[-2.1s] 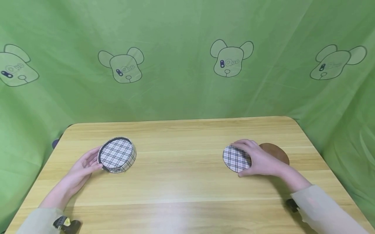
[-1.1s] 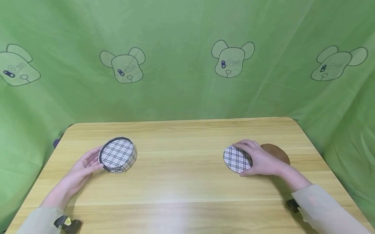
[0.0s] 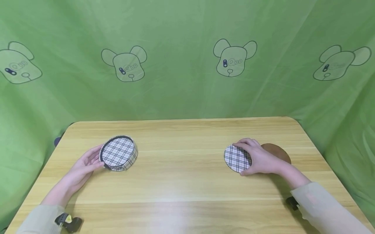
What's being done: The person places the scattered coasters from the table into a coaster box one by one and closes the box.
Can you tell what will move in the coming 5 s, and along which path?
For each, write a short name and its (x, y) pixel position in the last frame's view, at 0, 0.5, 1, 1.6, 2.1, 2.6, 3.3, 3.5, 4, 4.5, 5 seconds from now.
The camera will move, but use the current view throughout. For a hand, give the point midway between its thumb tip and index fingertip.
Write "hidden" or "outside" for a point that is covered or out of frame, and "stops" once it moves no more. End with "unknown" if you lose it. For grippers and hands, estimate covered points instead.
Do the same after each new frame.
round plaid coaster: (238, 159) (233, 157) (227, 155) (220, 154) (213, 153) (206, 153) (197, 153) (193, 153) (184, 154) (173, 154) (160, 156)
right hand: (245, 158) (240, 157) (234, 155) (227, 153) (220, 152) unknown

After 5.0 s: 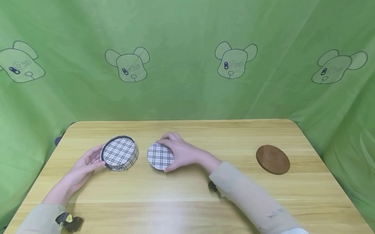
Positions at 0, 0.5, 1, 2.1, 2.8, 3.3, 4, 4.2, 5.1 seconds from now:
round plaid coaster: (161, 156) (150, 159) (140, 159) (121, 152) (117, 152) (115, 153) (115, 153) stops
right hand: (170, 155) (159, 158) (151, 158) (132, 151) (127, 150) stops

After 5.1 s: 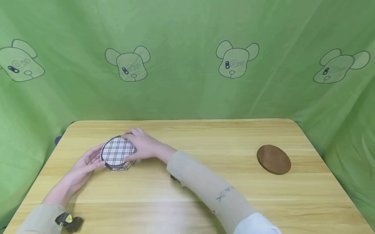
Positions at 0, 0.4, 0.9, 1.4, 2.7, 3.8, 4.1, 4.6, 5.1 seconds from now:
right hand: (133, 147) (141, 145) (151, 142) (163, 142) (203, 138) (238, 138) (247, 139) (262, 145) (273, 151)

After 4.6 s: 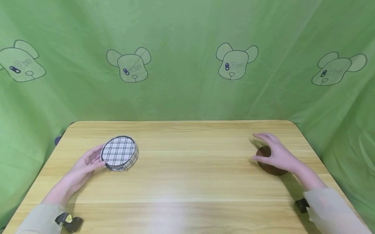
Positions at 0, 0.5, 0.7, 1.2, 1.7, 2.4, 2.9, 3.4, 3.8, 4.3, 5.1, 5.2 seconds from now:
round brown coaster: (271, 161) (271, 161) (271, 161) (271, 161) (273, 160) (272, 160) (272, 159) (261, 153) (253, 149) (242, 146) (223, 143) (221, 143)
right hand: (261, 146) (272, 152) (275, 154) (276, 158) (277, 159) (276, 158) (275, 158) (266, 153) (258, 149) (247, 145) (229, 142) (227, 142)

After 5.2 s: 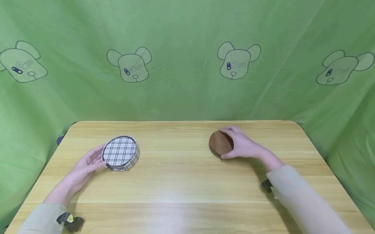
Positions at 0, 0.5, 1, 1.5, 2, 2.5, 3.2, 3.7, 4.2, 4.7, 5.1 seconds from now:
round brown coaster: (222, 144) (213, 144) (203, 145) (192, 145) (183, 147) (169, 152) (156, 154) (145, 151) (134, 147) (123, 151) (117, 153)
right hand: (229, 142) (220, 143) (211, 144) (200, 145) (191, 146) (178, 151) (166, 152) (155, 150) (144, 146) (134, 150) (128, 152)

